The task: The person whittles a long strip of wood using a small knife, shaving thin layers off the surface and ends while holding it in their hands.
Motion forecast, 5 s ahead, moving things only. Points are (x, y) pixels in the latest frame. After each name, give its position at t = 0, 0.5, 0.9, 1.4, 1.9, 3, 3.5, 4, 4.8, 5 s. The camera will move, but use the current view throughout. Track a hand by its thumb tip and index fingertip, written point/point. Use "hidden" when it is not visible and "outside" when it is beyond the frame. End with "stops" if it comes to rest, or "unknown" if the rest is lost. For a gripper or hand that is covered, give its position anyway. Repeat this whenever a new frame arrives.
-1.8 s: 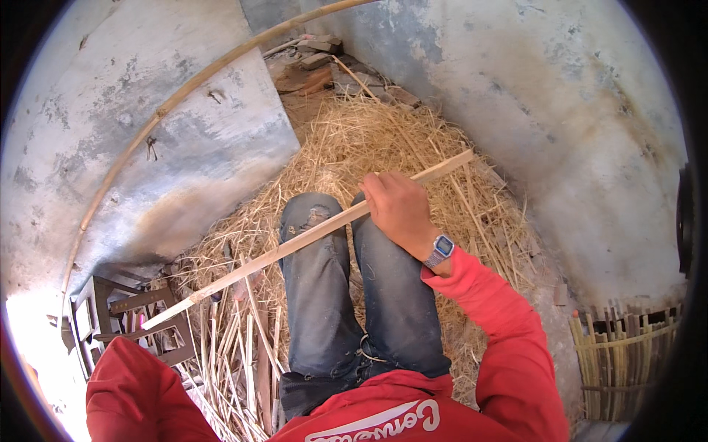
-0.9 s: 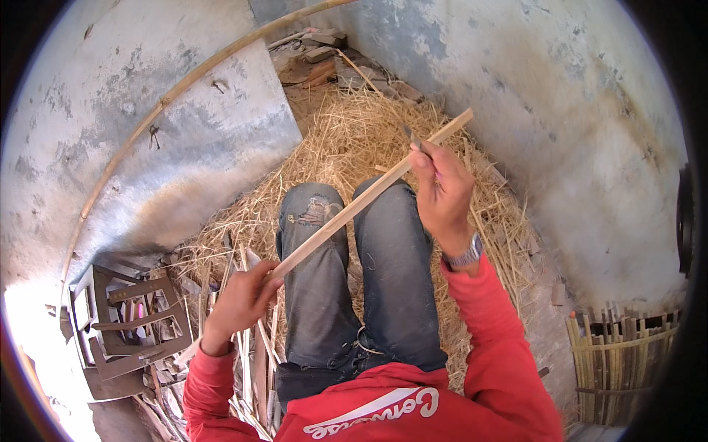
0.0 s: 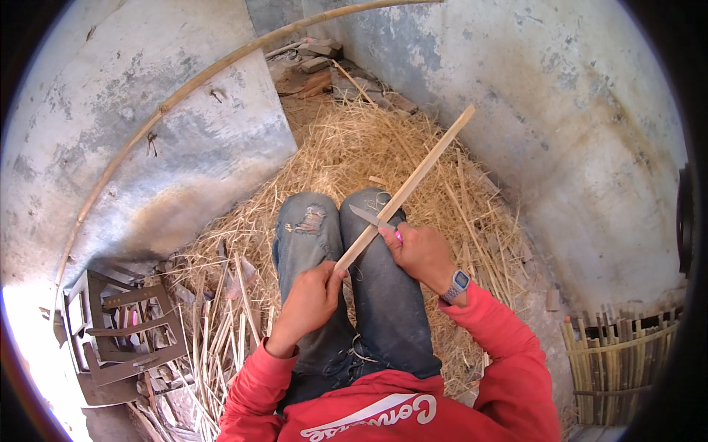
long pale wood strip: (368, 235) (366, 237) (362, 239) (362, 240) (337, 283) (366, 251) (345, 271) (364, 236) (352, 235) (347, 231)
small pink-handled knife: (388, 229) (393, 217) (387, 230) (395, 215) hidden (413, 205) (463, 155) (383, 242) (384, 216) (380, 211)
left hand: (341, 271)/(342, 275) (335, 279)/(336, 282) (334, 276)/(337, 281) (332, 281)/(334, 287) (291, 339)/(294, 348) (337, 288)/(338, 301) (301, 321)/(302, 334) (351, 260)/(359, 276) (346, 257)/(348, 272) (343, 252)/(346, 267)
right hand: (384, 230)/(405, 240) (395, 220)/(415, 228) (382, 237)/(406, 239) (398, 212)/(419, 218) (499, 151)/(503, 160) (413, 208)/(429, 221) (463, 160)/(470, 173) (378, 249)/(400, 256) (377, 222)/(402, 222) (376, 220)/(398, 219)

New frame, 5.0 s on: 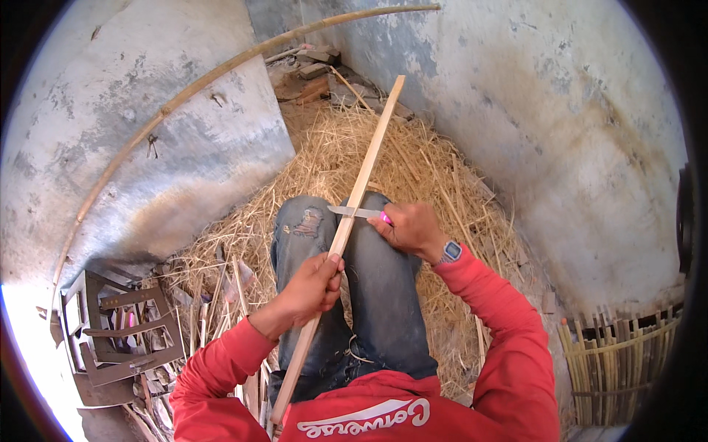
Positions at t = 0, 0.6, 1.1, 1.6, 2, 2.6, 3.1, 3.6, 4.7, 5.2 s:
long pale wood strip: (343, 233) (362, 229) (363, 229) (364, 229) (360, 237) (334, 276) (338, 287) (326, 299) (322, 308) (326, 302)
small pink-handled knife: (375, 214) (379, 228) (381, 229) (380, 230) (385, 208) (440, 176) (410, 193) (444, 173) (473, 143) (444, 154)
left hand: (339, 254)/(342, 269) (356, 247)/(358, 263) (357, 246)/(360, 262) (356, 249)/(360, 263) (357, 254)/(358, 269) (319, 297)/(319, 316) (326, 308)/(327, 327) (306, 324)/(308, 343) (298, 331)/(293, 351) (301, 330)/(301, 349)
right hand: (372, 223)/(393, 223) (383, 241)/(397, 241) (382, 239)/(397, 242) (380, 238)/(398, 240) (391, 207)/(405, 209) (443, 184)/(445, 192) (417, 193)/(425, 203) (447, 172)/(448, 187) (472, 143)/(475, 157) (453, 157)/(453, 174)

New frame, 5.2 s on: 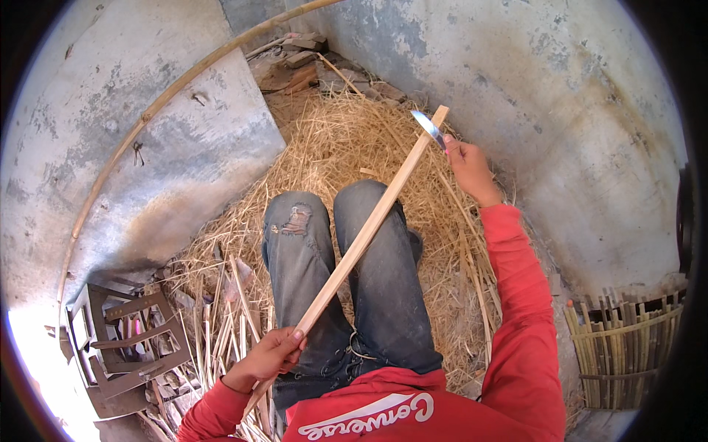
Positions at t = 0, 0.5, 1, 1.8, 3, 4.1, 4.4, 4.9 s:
long pale wood strip: (322, 301) (322, 304) (330, 294) (328, 300) (336, 292) (333, 298) (341, 292) (342, 298)
small pink-handled knife: (438, 137) (422, 160) (427, 165) (417, 178) (367, 252) (378, 217) (386, 244) (398, 210)
left hand: (299, 331)/(301, 350) (306, 335)/(307, 351) (314, 316)/(316, 336) (315, 327)/(315, 343) (317, 321)/(317, 341) (314, 318)/(306, 337) (327, 307)/(322, 333) (325, 310)/(322, 339)
right hand: (447, 140)/(448, 158) (426, 164)/(432, 188) (432, 167)/(436, 197) (425, 185)/(433, 212) (376, 243)/(382, 253) (385, 220)/(386, 233) (384, 257)/(396, 262) (391, 221)/(409, 233)

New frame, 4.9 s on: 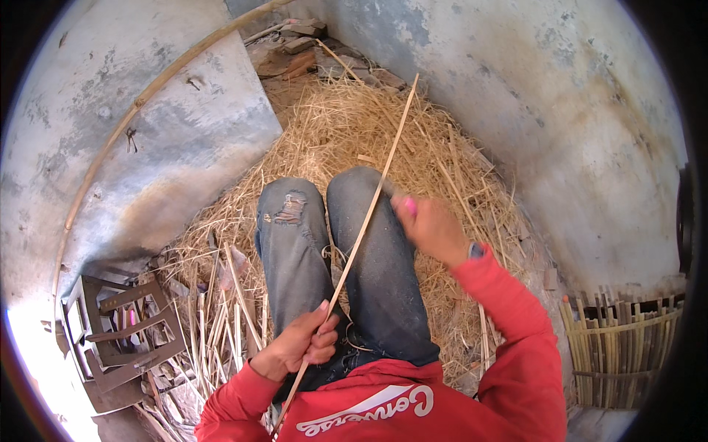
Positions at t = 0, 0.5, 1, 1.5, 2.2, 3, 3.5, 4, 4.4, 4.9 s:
long pale wood strip: (340, 287) (328, 295) (321, 304) (310, 314) (321, 303) (325, 302) (335, 286) (341, 281) (351, 258) (357, 264)
small pink-handled knife: (399, 198) (423, 134) (434, 124) (484, 98) (432, 130) (400, 168) (420, 171) (401, 162) (375, 247) (433, 146)
left hand: (322, 299)/(319, 330) (307, 317)/(303, 347) (296, 330)/(291, 358) (281, 347)/(275, 371) (291, 336)/(284, 362) (300, 329)/(292, 355) (313, 306)/(305, 333) (321, 297)/(314, 327) (335, 272)/(330, 301) (340, 279)/(337, 308)
right hand: (392, 209)/(409, 221) (421, 140)/(435, 157) (426, 130)/(441, 145) (481, 93)/(490, 106) (435, 134)/(427, 109) (409, 182)/(397, 156) (422, 173)/(419, 161) (407, 165)/(419, 181) (379, 250)/(397, 257) (431, 149)/(439, 168)

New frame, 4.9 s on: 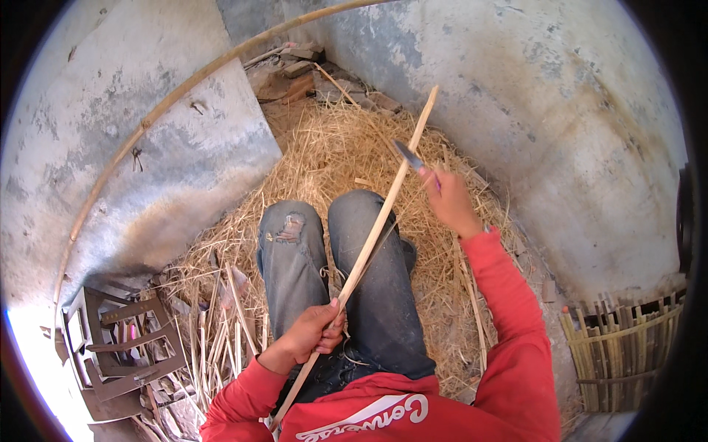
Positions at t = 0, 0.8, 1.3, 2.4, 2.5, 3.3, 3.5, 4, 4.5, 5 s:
long pale wood strip: (351, 283) (353, 281) (348, 285) (68, 184) (69, 174) (328, 231) (334, 242) (324, 265) (326, 263) (330, 261)
small pink-handled knife: (421, 169) (360, 296) (408, 155) (421, 215) (416, 216) (478, 190) (487, 188) (379, 263) (375, 299) (391, 278)
left hand: (335, 297)/(333, 324) (341, 292)/(340, 319) (337, 295)/(328, 319) (22, 181)/(47, 164) (20, 185)/(47, 160) (295, 278)/(273, 249) (273, 282)/(261, 266) (295, 294)/(290, 289) (301, 295)/(297, 288) (291, 276)/(287, 299)
right hand: (419, 172)/(428, 189) (366, 294)/(381, 298) (412, 156)/(421, 174) (411, 219)/(415, 234) (404, 220)/(406, 234) (462, 172)/(455, 172) (478, 162)/(471, 165) (379, 268)/(389, 267) (373, 315)/(392, 307) (390, 289)/(410, 289)

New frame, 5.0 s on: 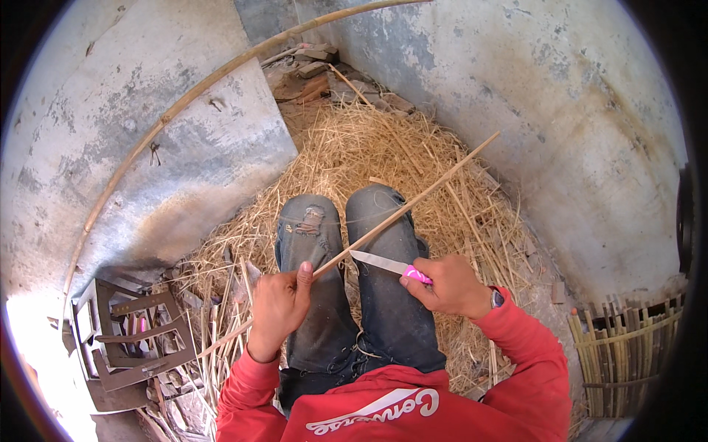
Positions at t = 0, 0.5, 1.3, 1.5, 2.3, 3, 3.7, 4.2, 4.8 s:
long pale wood strip: (347, 252) (344, 259) (324, 277) (322, 279) (360, 273) (339, 289) (351, 268) (365, 254) (371, 249)
small pink-handled knife: (406, 270) (450, 194) (487, 172) (489, 174) (385, 259) (487, 178) (429, 196) (453, 186) (436, 219)
left hand: (309, 266)/(304, 289) (320, 289)/(312, 284) (291, 314)/(288, 306) (286, 318)/(283, 318) (335, 306)/(327, 321) (301, 338)/(292, 356) (253, 362)/(247, 353) (267, 337)/(258, 341) (282, 335)/(272, 342)
right hand: (405, 281)/(424, 281) (440, 203)/(448, 217) (476, 178)/(478, 184) (490, 176)/(491, 186) (379, 267)/(403, 270) (486, 183)/(485, 191) (439, 203)/(434, 186) (452, 193)/(453, 176) (439, 225)/(437, 205)

